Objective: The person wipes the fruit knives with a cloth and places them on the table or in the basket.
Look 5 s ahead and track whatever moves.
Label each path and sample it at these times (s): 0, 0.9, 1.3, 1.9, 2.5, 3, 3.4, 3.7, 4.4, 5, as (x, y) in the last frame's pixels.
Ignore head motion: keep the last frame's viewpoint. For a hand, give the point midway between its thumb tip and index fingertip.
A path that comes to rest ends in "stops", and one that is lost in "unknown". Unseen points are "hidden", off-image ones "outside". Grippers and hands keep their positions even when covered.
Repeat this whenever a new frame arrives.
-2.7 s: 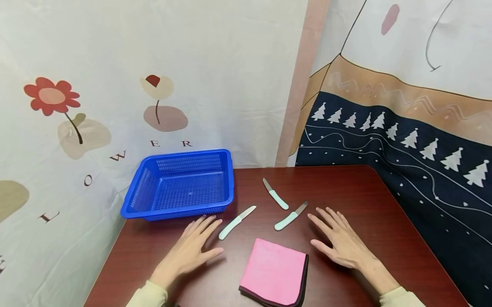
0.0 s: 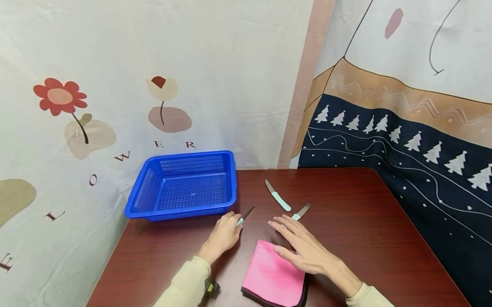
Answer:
fruit knife with mint green handle: (241, 222) (243, 219) (237, 219) (229, 218) (228, 218) (230, 218) stops
pink cloth with black trim: (275, 274) (275, 274) (275, 274) (275, 274) (275, 274) (275, 273) (275, 271) (275, 267) (272, 263) (273, 260)
left hand: (234, 225) (237, 220) (232, 222) (223, 223) (223, 222) (224, 221) stops
right hand: (265, 237) (267, 238) (265, 247) (259, 266) (253, 281) (252, 285) (253, 281) (254, 277) (258, 269) (260, 262)

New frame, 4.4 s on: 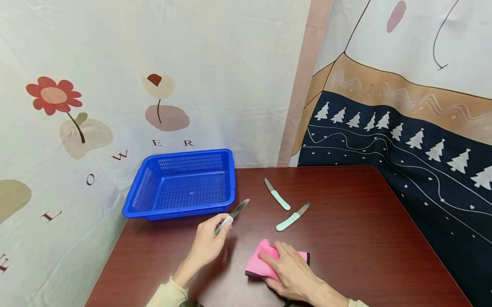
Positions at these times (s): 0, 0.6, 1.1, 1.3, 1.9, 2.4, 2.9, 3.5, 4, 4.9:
fruit knife with mint green handle: (229, 219) (231, 219) (234, 218) (234, 217) (244, 212) (249, 213) (242, 223) (249, 215) (252, 213) (249, 217)
pink cloth with black trim: (271, 263) (272, 260) (286, 234) (291, 225) (295, 203) (272, 202) (263, 211) (270, 203) (285, 191) (268, 207)
left hand: (224, 223) (225, 224) (229, 223) (231, 221) (239, 217) (246, 215) stops
right hand: (257, 269) (259, 262) (274, 233) (280, 223) (284, 199) (262, 204) (253, 213) (262, 205) (275, 193) (259, 210)

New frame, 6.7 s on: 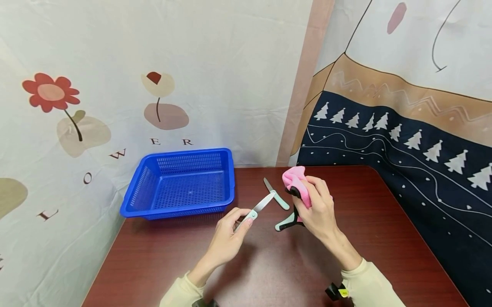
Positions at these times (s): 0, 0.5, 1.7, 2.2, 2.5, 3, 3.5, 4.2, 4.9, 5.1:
fruit knife with mint green handle: (253, 214) (253, 214) (252, 218) (255, 217) (255, 217) (255, 216) (249, 219) (241, 228) (255, 218) (255, 217)
pink cloth with black trim: (300, 188) (283, 197) (269, 208) (282, 198) (295, 189) (289, 194) (267, 211) (262, 214) (282, 197) (291, 191)
right hand: (290, 188) (274, 201) (261, 212) (272, 201) (284, 192) (279, 197) (263, 213) (254, 218) (275, 201) (283, 195)

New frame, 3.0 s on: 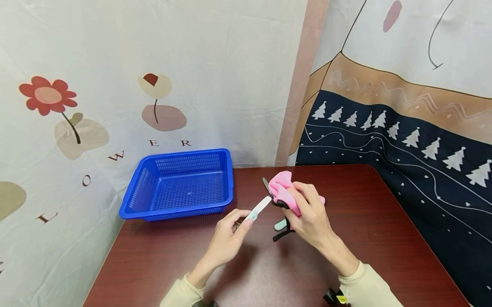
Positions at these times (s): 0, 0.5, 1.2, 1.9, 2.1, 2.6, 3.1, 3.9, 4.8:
fruit knife with mint green handle: (253, 216) (248, 219) (239, 228) (253, 218) (254, 217) (253, 216) (242, 225) (247, 222) (254, 218)
pink cloth with black trim: (287, 194) (265, 211) (260, 214) (280, 197) (289, 191) (290, 190) (262, 214) (265, 210) (283, 193)
right hand: (277, 197) (261, 213) (252, 218) (273, 200) (281, 194) (280, 194) (258, 217) (260, 214) (276, 197)

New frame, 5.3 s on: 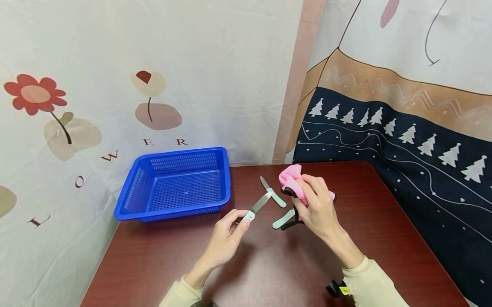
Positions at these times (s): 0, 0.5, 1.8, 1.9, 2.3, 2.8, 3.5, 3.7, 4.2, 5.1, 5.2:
fruit knife with mint green handle: (250, 216) (245, 211) (246, 210) (245, 211) (240, 217) (243, 217) (249, 214) (249, 213) (248, 212) (243, 217) (245, 216)
pink cloth with black trim: (297, 185) (300, 185) (280, 199) (275, 201) (261, 212) (263, 208) (288, 189) (294, 186) (280, 198) (265, 209) (267, 207)
left hand: (245, 219) (239, 217) (238, 212) (239, 212) (237, 215) stops
right hand: (287, 188) (291, 188) (272, 202) (269, 205) (255, 215) (256, 212) (280, 193) (285, 190) (273, 202) (258, 212) (260, 210)

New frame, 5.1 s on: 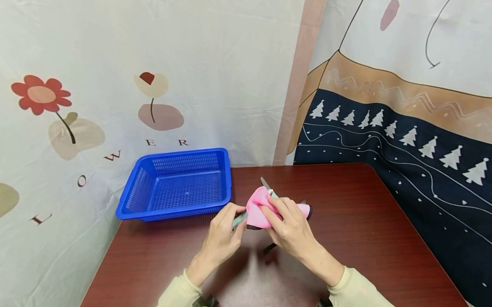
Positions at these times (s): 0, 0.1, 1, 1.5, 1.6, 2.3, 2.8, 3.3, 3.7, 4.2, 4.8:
pink cloth with black trim: (264, 209) (267, 207) (294, 186) (273, 201) (268, 203) (261, 210) (274, 199) (295, 185) (285, 193) (261, 213) (267, 206)
right hand: (257, 212) (259, 210) (285, 190) (265, 204) (261, 207) (253, 213) (266, 203) (286, 189) (277, 196) (255, 215) (259, 210)

